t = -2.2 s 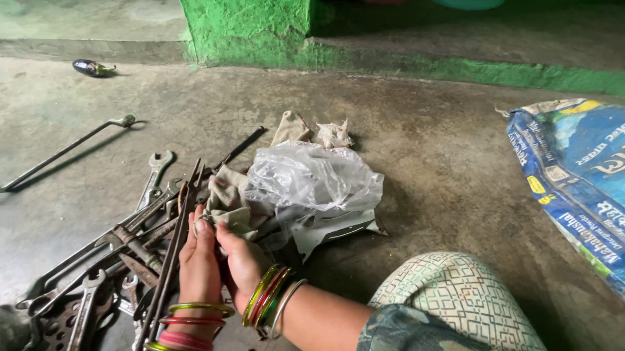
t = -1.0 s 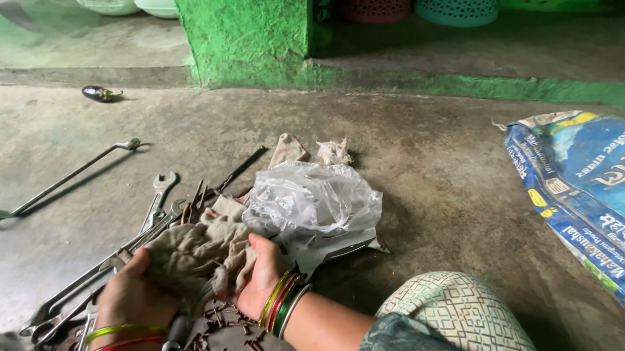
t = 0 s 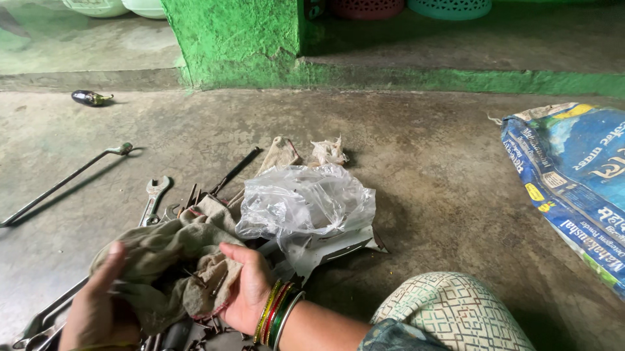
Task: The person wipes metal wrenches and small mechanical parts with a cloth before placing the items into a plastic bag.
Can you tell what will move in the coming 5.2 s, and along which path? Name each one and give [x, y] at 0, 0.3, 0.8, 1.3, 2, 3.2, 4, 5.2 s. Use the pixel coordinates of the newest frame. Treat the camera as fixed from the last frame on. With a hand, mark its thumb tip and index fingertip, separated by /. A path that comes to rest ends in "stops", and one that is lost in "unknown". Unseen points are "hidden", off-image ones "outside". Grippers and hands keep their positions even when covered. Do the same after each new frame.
beige cloth rag: [176, 265] [215, 230] [226, 217] [215, 235] [214, 234] [199, 251] [203, 266] [210, 255]
handful of rusty screws: [198, 279] hidden hidden hidden hidden [219, 265] [224, 278] [210, 283]
left hand: [117, 246]/[144, 246] [228, 262]/[238, 247] [239, 256]/[236, 239] [217, 253]/[229, 247] [226, 264]/[232, 255] [146, 254]/[177, 236] [149, 276]/[146, 275] [204, 262]/[200, 262]
right hand: [226, 242]/[200, 257] [239, 241]/[209, 251] [251, 224]/[224, 234] [225, 259]/[212, 260] [235, 241]/[210, 254] [246, 247]/[217, 257] [251, 246]/[227, 262] [249, 249]/[235, 264]

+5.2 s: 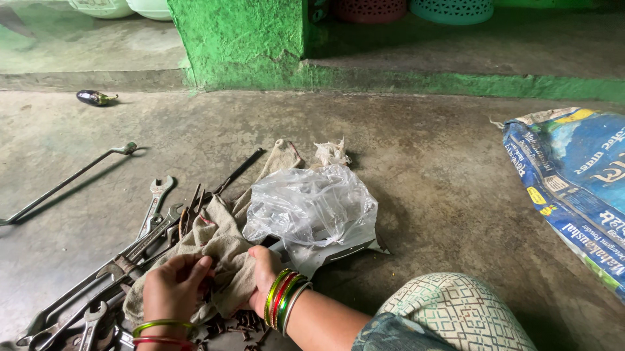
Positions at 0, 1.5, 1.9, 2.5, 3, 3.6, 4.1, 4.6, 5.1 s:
beige cloth rag: [213, 255] [199, 256] [195, 256] [205, 250] [221, 252] [224, 254] [216, 257] [209, 264] [203, 259]
handful of rusty screws: [213, 283] hidden hidden hidden [218, 275] [222, 285] [225, 294] [222, 295] [223, 287]
left hand: [207, 262]/[203, 262] [223, 265]/[221, 264] [215, 276]/[220, 262] [215, 263]/[212, 268] [208, 266]/[211, 262] [201, 264]/[206, 258] [214, 274]/[212, 287] [216, 296]/[211, 293] [224, 267]/[218, 278]
right hand: [251, 249]/[237, 264] [231, 259]/[235, 272] [230, 251]/[240, 269] [223, 258]/[225, 271] [251, 250]/[244, 261] [259, 242]/[248, 254] [258, 250]/[269, 240] [258, 248]/[266, 250] [254, 286]/[261, 276]

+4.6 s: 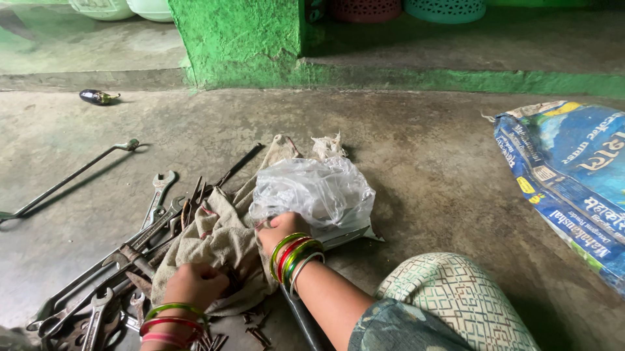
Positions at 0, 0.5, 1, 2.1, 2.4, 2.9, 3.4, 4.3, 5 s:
beige cloth rag: [215, 249] [213, 247] [226, 235] [232, 237] [216, 244] [222, 243] [229, 257] [218, 257] [229, 250]
handful of rusty screws: [228, 280] [228, 272] [229, 264] [205, 272] hidden hidden hidden hidden [208, 289]
left hand: [222, 281]/[216, 278] [229, 253]/[223, 264] [240, 266]/[220, 269] [204, 247]/[218, 259] [259, 268]/[252, 265] [272, 273]/[264, 271] [214, 259]/[225, 262] [237, 286]/[221, 292] [202, 265]/[208, 278]
right hand: [262, 234]/[269, 236] [259, 269]/[264, 260] [271, 263]/[273, 258] [262, 258]/[272, 249] [279, 248]/[281, 244] [281, 253]/[286, 245] [280, 260]/[285, 249] [266, 258]/[267, 256] [261, 277]/[271, 270]

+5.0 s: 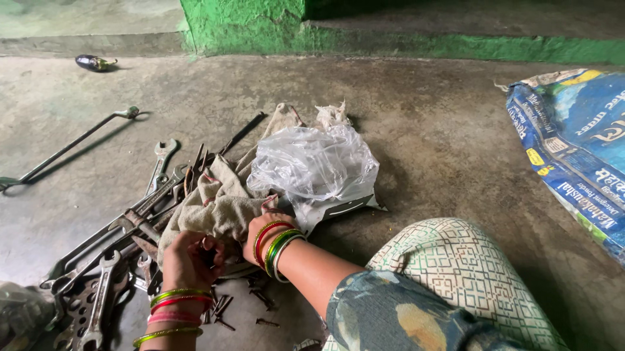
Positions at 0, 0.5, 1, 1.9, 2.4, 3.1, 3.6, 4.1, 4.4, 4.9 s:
beige cloth rag: [217, 210] [180, 208] stops
handful of rusty screws: [205, 255] [203, 244] [214, 243] hidden hidden [194, 243] [180, 244] [189, 239] stops
left hand: [199, 233]/[204, 246] [192, 222]/[207, 220] [201, 215]/[220, 221] [229, 256]/[221, 251] [232, 259]/[222, 255] [186, 224]/[200, 229] [175, 222]/[191, 217] [185, 220]/[202, 216] stops
right hand: [257, 246]/[267, 239] [216, 212]/[228, 216] [207, 204]/[217, 217] [255, 256]/[228, 242] [254, 260]/[242, 248] [192, 222]/[187, 216] [250, 246]/[246, 246] [258, 253]/[251, 248] [251, 236]/[251, 237] [248, 242]/[244, 230]

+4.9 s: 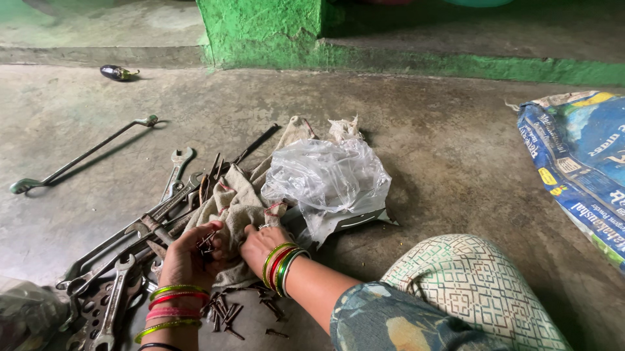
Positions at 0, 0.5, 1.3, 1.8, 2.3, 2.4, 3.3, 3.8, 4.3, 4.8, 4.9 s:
clear plastic bag: [326, 179] [326, 179] [326, 179] [326, 179] [326, 179] [326, 179] [323, 181] [302, 146] [302, 133] [306, 143] [297, 149]
handful of rusty screws: [206, 245] [199, 244] [194, 246] [203, 250] [213, 254] [228, 232] [265, 174] [251, 175] [283, 179] hidden hidden
left hand: [206, 227]/[218, 225] [199, 225]/[209, 223] [179, 219]/[204, 227] [191, 224]/[210, 217] [192, 241]/[220, 230] [206, 218]/[234, 206] [249, 159]/[273, 151] [230, 155]/[253, 147] [274, 161]/[290, 157] [265, 148]/[273, 150] [261, 150]/[270, 156]
right hand: [261, 250]/[257, 238] [235, 232]/[247, 243] [206, 204]/[214, 209] [191, 242]/[197, 234] [242, 191]/[251, 202] [269, 170]/[271, 171] [326, 174]/[333, 167] [330, 92]/[307, 113] [318, 94]/[313, 131] [329, 105]/[307, 118] [336, 103]/[318, 119]

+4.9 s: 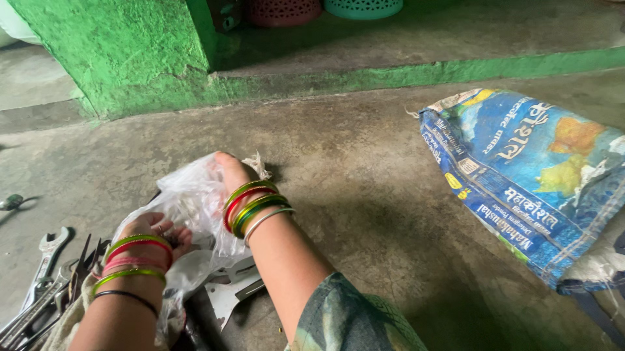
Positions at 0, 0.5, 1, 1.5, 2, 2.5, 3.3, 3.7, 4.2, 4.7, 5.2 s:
clear plastic bag: [190, 210] [190, 222] [224, 198] [167, 227] [159, 264] [144, 302] stops
left hand: [154, 215]/[169, 218] [177, 221]/[176, 234] [162, 214]/[142, 213] [172, 293]/[151, 224] outside/[46, 340] outside outside outside outside outside outside
right hand: [220, 153]/[208, 171] [223, 166]/[226, 185] [138, 209]/[131, 206] [205, 230]/[187, 195] [97, 340]/[83, 325] outside outside outside outside outside outside

